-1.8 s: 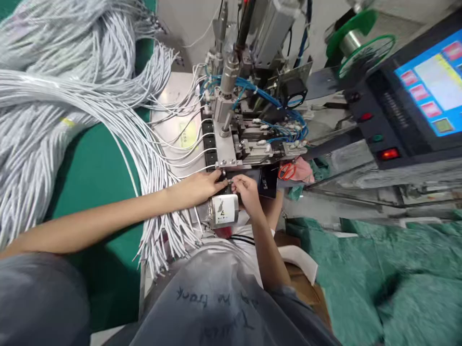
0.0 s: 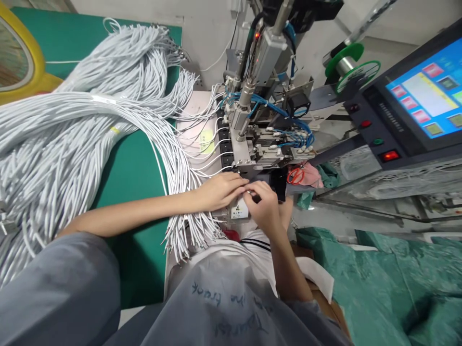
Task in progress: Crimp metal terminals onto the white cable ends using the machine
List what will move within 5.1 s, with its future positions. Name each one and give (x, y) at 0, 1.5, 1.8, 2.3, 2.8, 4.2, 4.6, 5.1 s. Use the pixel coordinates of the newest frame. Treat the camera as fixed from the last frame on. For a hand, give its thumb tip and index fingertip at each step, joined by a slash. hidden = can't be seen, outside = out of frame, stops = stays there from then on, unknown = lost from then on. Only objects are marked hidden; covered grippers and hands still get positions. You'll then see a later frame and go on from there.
white cable: (245, 190) (241, 179) (242, 181) (243, 181) (243, 181) (237, 182) (220, 161) (219, 158)
left hand: (243, 189)/(249, 185) (239, 180)/(235, 184) (241, 185)/(243, 188) (238, 187)/(239, 188) (236, 185)/(241, 183) (222, 185)/(221, 189) (217, 175)/(219, 176) (239, 193)/(238, 193)
right hand: (244, 192)/(240, 192) (247, 176)/(243, 185) (247, 179)/(243, 186) (248, 181)/(244, 186) (246, 181)/(245, 185) (244, 178)/(245, 185) (257, 187)/(252, 191) (215, 216)/(212, 219)

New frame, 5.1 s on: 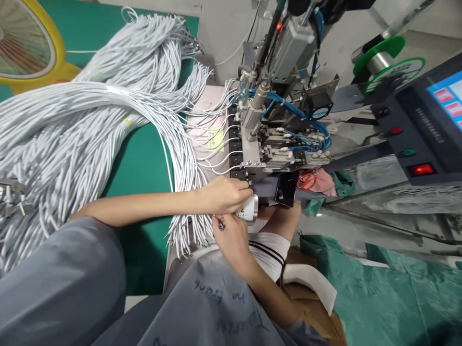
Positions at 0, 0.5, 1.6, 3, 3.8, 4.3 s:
white cable: (216, 218) (257, 183) (256, 192) (251, 182) stops
left hand: (246, 196)/(244, 195) (249, 181)/(256, 178) (251, 194)/(253, 198) (238, 184)/(244, 185) (236, 185)/(247, 184) (236, 185)/(248, 183)
right hand: (219, 217)/(216, 219) (256, 185)/(260, 182) (257, 191)/(251, 191) (255, 183)/(252, 186) (253, 182)/(252, 186) (252, 179)/(252, 188)

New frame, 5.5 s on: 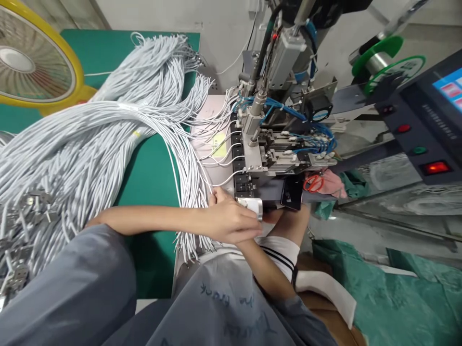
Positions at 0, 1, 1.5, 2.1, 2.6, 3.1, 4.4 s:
white cable: (212, 191) (259, 191) (258, 191) (257, 189) stops
left hand: (260, 235)/(258, 234) (253, 190)/(258, 194) (249, 189)/(258, 194) (246, 193)/(253, 194) (251, 195)/(247, 196) (239, 190)/(248, 188) (242, 190)/(250, 187)
right hand: (258, 227)/(234, 224) (260, 192)/(264, 182) (262, 192)/(257, 194) (261, 190)/(258, 200) (257, 187)/(254, 195) (258, 187)/(256, 189) (255, 183)/(256, 190)

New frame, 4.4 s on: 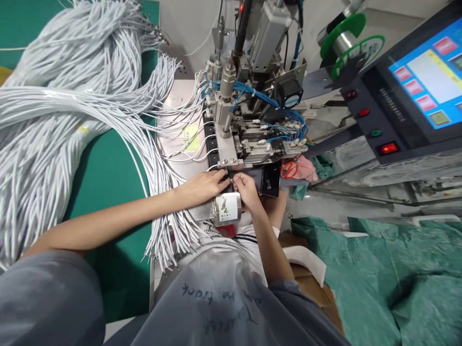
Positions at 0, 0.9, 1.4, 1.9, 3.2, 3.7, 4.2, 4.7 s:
white cable: (231, 180) (207, 154) stops
white cable: hidden hidden hidden (224, 204) (227, 181) (228, 184) (232, 181) (232, 179)
left hand: (219, 184)/(227, 180) (206, 172)/(205, 172) (229, 217)/(226, 214) (229, 206)/(236, 200) (220, 182)/(225, 183) (223, 187)/(226, 185) (215, 184)/(227, 180) (217, 185)/(229, 179)
right hand: (233, 175)/(234, 182) (198, 216)/(192, 209) unknown

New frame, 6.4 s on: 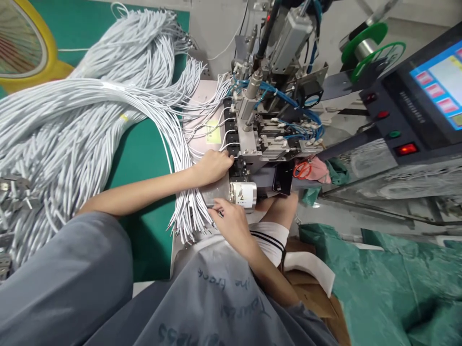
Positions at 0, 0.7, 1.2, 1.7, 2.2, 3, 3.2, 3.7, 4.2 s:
white cable: (209, 207) (253, 180) (255, 172) (251, 176) (251, 172) stops
left hand: (226, 161)/(227, 161) (252, 179)/(256, 172) (252, 174)/(257, 175) (248, 176)/(250, 179) (243, 172)/(243, 179) (242, 173)/(245, 172) (239, 174)/(245, 172) stops
right hand: (211, 210)/(209, 204) (252, 182)/(256, 174) (258, 173)/(256, 171) (254, 177)/(251, 180) (254, 174)/(251, 185) (255, 169)/(252, 173) (254, 171)/(253, 173) (253, 171)/(254, 174) (255, 169)/(252, 171)

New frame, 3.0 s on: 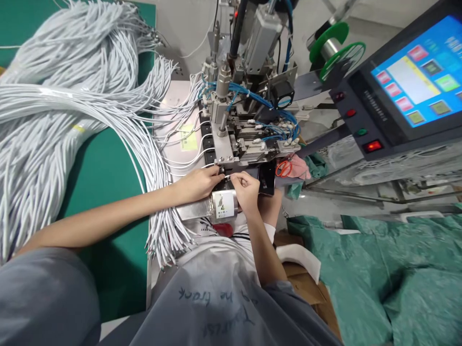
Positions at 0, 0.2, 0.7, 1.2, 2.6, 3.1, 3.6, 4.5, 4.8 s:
white cable: (227, 176) (227, 177) (228, 177) (228, 177) (190, 171) stops
white cable: hidden hidden hidden hidden hidden (174, 189) (182, 194) (179, 180) (181, 185)
left hand: (219, 181)/(223, 179) (216, 181)/(224, 178) (213, 182)/(226, 178) (215, 180)/(225, 178) (222, 233)/(221, 235) (224, 249)/(218, 248) (224, 262)/(223, 253) (226, 270)/(218, 265) (229, 228)/(234, 221)

